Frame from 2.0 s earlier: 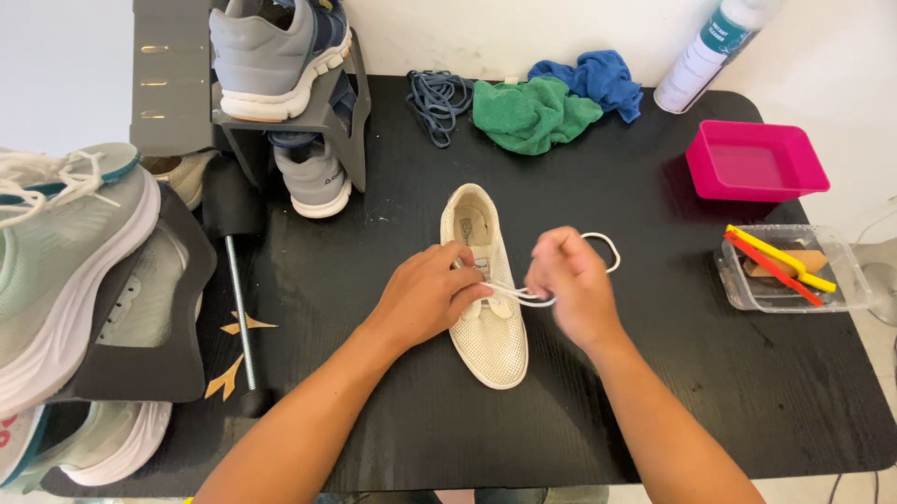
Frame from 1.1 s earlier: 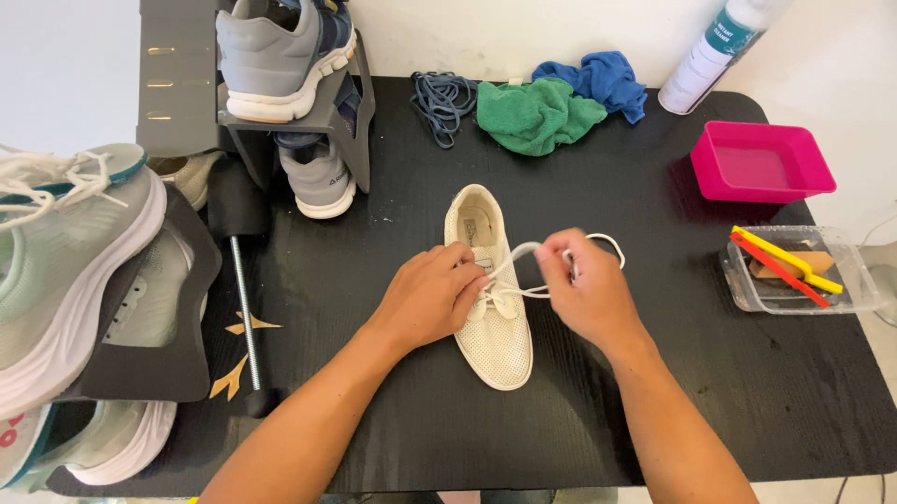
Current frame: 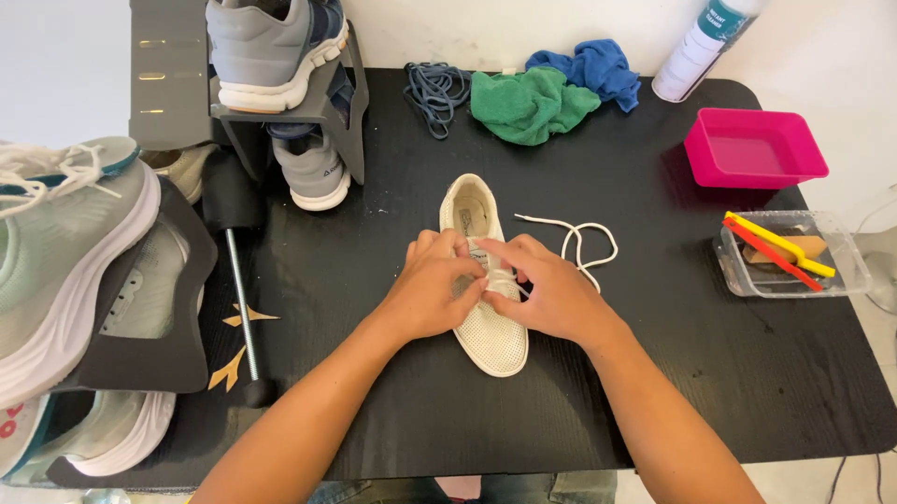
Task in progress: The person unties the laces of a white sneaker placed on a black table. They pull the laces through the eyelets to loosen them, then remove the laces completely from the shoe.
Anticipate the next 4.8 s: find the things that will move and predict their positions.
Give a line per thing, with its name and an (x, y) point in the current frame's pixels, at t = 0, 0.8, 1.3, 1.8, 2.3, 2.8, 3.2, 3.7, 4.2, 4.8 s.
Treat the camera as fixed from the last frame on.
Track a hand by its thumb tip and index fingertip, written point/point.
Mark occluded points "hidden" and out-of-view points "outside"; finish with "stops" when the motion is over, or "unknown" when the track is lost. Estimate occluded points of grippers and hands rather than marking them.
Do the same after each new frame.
white shoelace: (540, 263) (493, 272) (497, 272) (468, 268) (490, 272) (472, 269) (491, 274) (476, 268) (420, 269) (482, 287)
left hand: (479, 289)/(479, 290) (430, 222)/(437, 264) (477, 276)/(477, 268) (416, 224)/(433, 239) (483, 281)/(487, 265) (428, 234)/(436, 243) (495, 292)/(495, 257) (447, 245)/(448, 255) (316, 206)/(348, 215) (483, 314)/(494, 256)
right hand: (491, 304)/(481, 246) (493, 300)/(495, 275) (492, 301)/(493, 277) (494, 302)/(496, 275) (494, 299)/(496, 276) (494, 299)/(494, 273) (494, 299)/(494, 277) (494, 297)/(494, 271) (496, 298)/(496, 273) (494, 305)/(487, 285)

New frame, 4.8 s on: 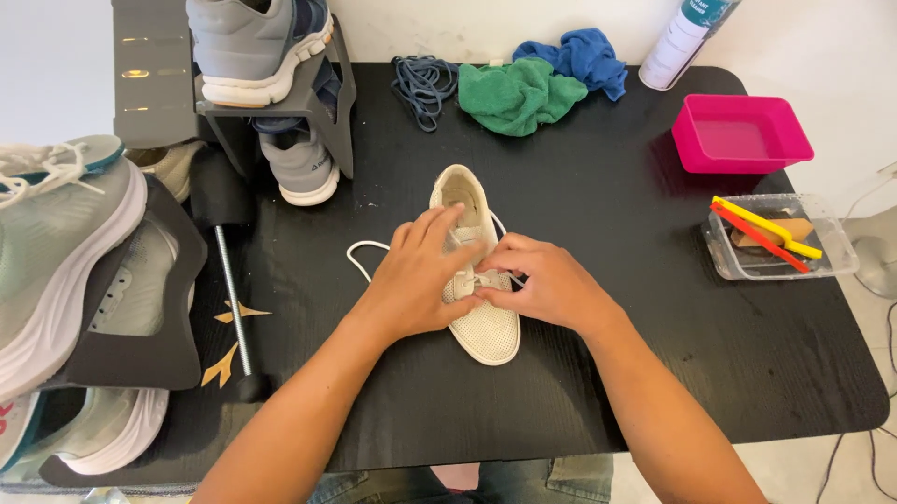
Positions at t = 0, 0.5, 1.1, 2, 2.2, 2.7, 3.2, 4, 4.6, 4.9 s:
white shoelace: (474, 277) (472, 271) (472, 258) (490, 262) (500, 262) (483, 253) (504, 246) (491, 247) (513, 252) (486, 250)
left hand: (475, 305)/(485, 247) (455, 253)/(449, 257) (441, 245)/(446, 254) (441, 243)/(448, 245) (446, 242)/(450, 243) (445, 244)/(451, 247) (443, 245)/(451, 250) (444, 245)/(451, 250) (446, 244)/(452, 248) (455, 258)/(456, 258)
right hand: (486, 295)/(479, 276) (489, 274)/(488, 276) (492, 268)/(486, 263) (516, 272)/(515, 293) (537, 268)/(532, 286) (481, 264)/(476, 244) (537, 229)/(536, 227) (509, 238)/(515, 236) (566, 210)/(585, 180) (483, 261)/(480, 246)

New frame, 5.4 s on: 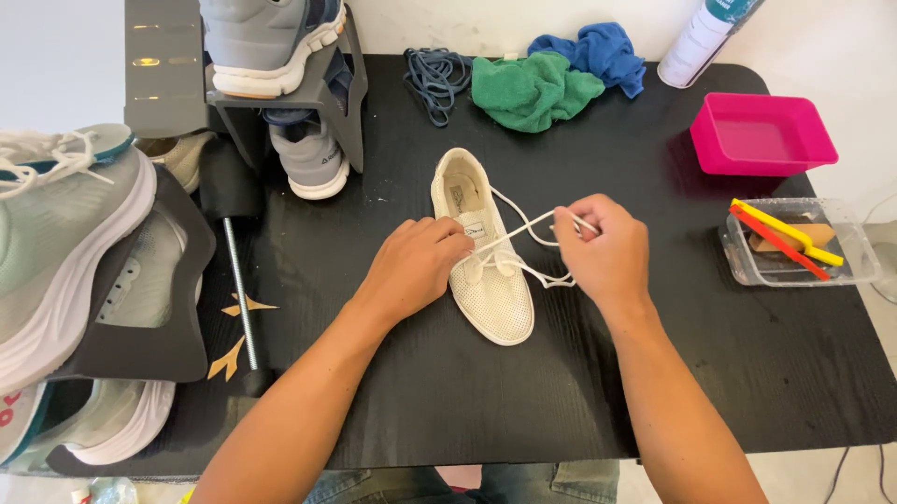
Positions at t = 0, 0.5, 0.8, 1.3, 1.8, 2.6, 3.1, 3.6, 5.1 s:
white shoelace: (527, 244) (498, 245) (514, 242) (501, 246) (508, 250) (501, 249) (505, 255) (496, 255) (506, 249)
left hand: (464, 252)/(461, 258) (463, 254)/(464, 260) (460, 253)/(463, 259) (481, 270)/(478, 256) (468, 273)/(474, 266) (463, 250)/(456, 254) (492, 263)/(462, 287) (474, 267)/(472, 245) (475, 246)/(464, 243)
right hand: (559, 221)/(567, 224) (497, 248)/(498, 241) (537, 224)/(539, 225) (513, 248)/(507, 223) (522, 247)/(521, 251) (492, 268)/(491, 243) (499, 265)/(489, 251) (500, 266)/(495, 249) (502, 267)/(500, 226)

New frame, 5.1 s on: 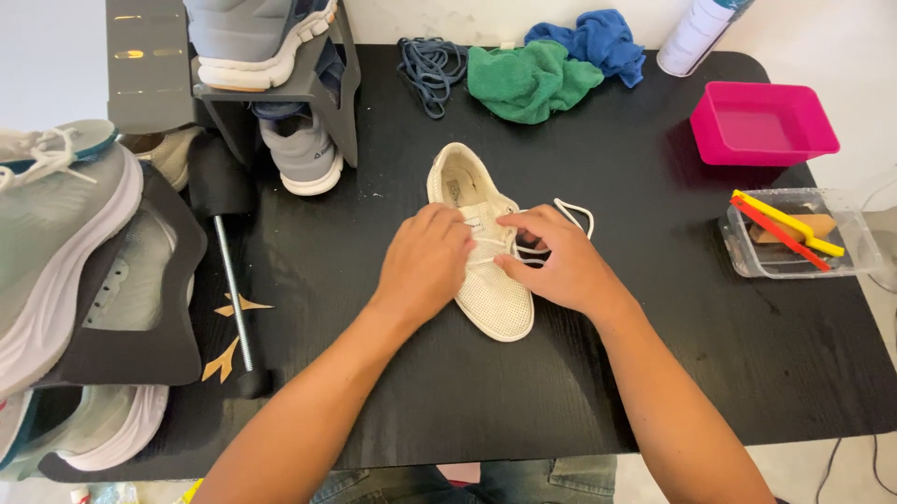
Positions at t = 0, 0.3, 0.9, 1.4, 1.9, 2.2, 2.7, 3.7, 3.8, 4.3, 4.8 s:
white shoelace: (505, 245) (502, 247) (508, 249) (488, 248) (459, 255) (481, 259) (480, 261) (498, 248) (507, 246) (497, 228) (502, 260)
left hand: (473, 242)/(462, 239) (453, 234)/(443, 236) (480, 252)/(477, 245) (441, 224)/(440, 235) (384, 208)/(373, 181) (481, 280)/(480, 242) (482, 282)/(482, 237) (506, 274)/(500, 242) (514, 276)/(498, 246) (500, 254)/(489, 254) (474, 254)/(482, 256)
right hand: (501, 263)/(498, 222) (504, 280)/(508, 222) (517, 307)/(507, 222) (511, 306)/(505, 223) (500, 287)/(499, 231) (482, 276)/(477, 253) (488, 259)/(493, 256) (533, 237)/(529, 237) (552, 236)/(545, 239) (508, 257)/(535, 201) (475, 279)/(492, 274)

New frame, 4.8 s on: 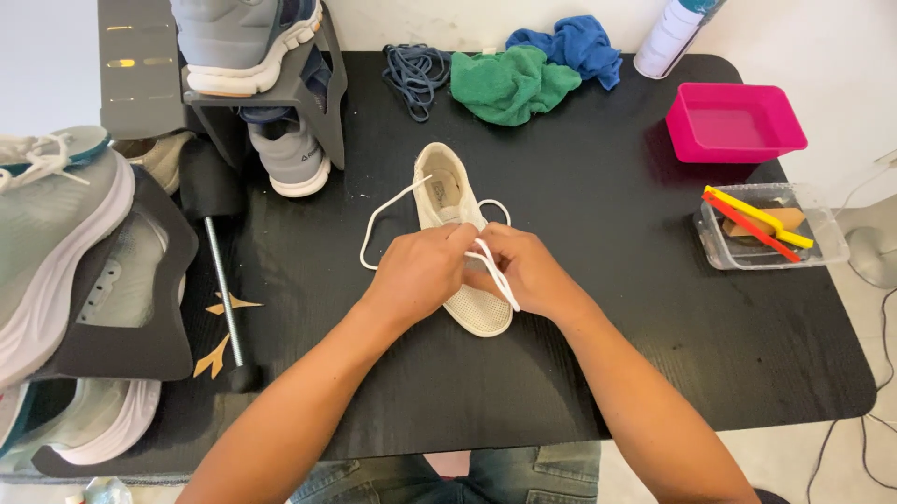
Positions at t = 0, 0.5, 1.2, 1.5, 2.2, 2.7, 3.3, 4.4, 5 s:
white shoelace: (484, 256) (500, 229) (483, 255) (485, 265) (540, 277) (488, 255) (488, 232) (470, 248) (486, 249)
left hand: (457, 251)/(465, 252) (480, 224)/(504, 222) (479, 274)/(481, 214) (476, 259)/(494, 246) (472, 269)/(478, 263) (480, 249)/(488, 235) (483, 217)/(482, 210) (456, 287)/(451, 256) (427, 279)/(431, 268)
right hand: (458, 274)/(474, 269) (450, 264)/(488, 259) (482, 228)/(465, 242) (481, 237)/(480, 267) (548, 245)/(544, 275) (481, 265)/(507, 207) (476, 274)/(501, 283) (450, 261)/(454, 266) (470, 254)/(470, 250)

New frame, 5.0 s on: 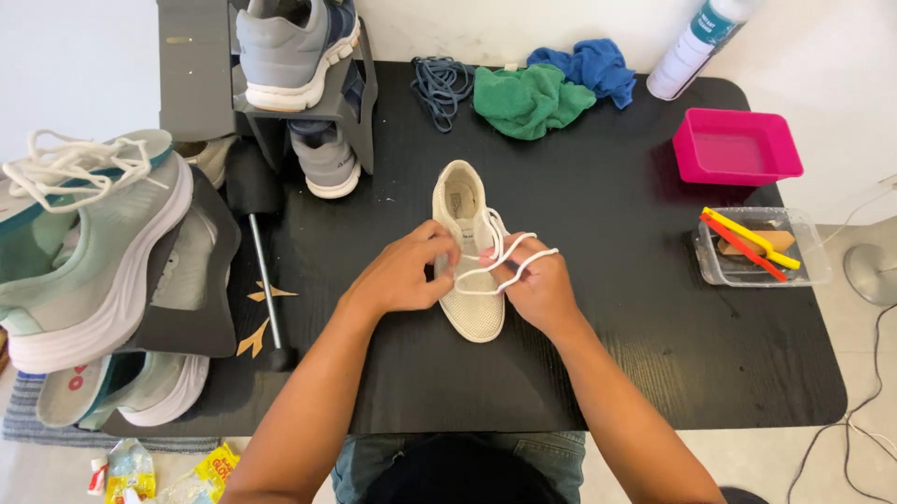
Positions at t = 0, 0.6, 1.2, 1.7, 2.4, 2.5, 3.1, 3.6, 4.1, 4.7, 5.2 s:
white mesh sneaker: (468, 252) (467, 251) (468, 250) (467, 248) (468, 248) (470, 248) (464, 247) (465, 248) (467, 248) (463, 254) (456, 273)
white shoelace: (502, 256) (483, 268) (481, 253) (480, 254) (489, 262) (501, 272) (494, 266) (515, 284) (538, 212) (518, 108) (460, 161)
left hand: (448, 280)/(452, 270) (489, 280)/(486, 261) (449, 234)/(456, 237) (444, 234)/(452, 238) (461, 253)/(458, 252) (470, 268)/(467, 265) (483, 276)/(483, 277) (496, 276)/(503, 264) (473, 277)/(465, 218) (451, 262)/(462, 240) (431, 268)/(435, 255)
right hand: (487, 259)/(487, 256) (464, 279)/(465, 256) (480, 290)/(500, 284) (483, 278)/(491, 262) (491, 291)/(492, 272) (500, 308)/(505, 291) (484, 301)/(491, 213) (503, 283)/(489, 275) (547, 207)/(535, 197) (544, 97)/(525, 90) (506, 139)/(492, 120)

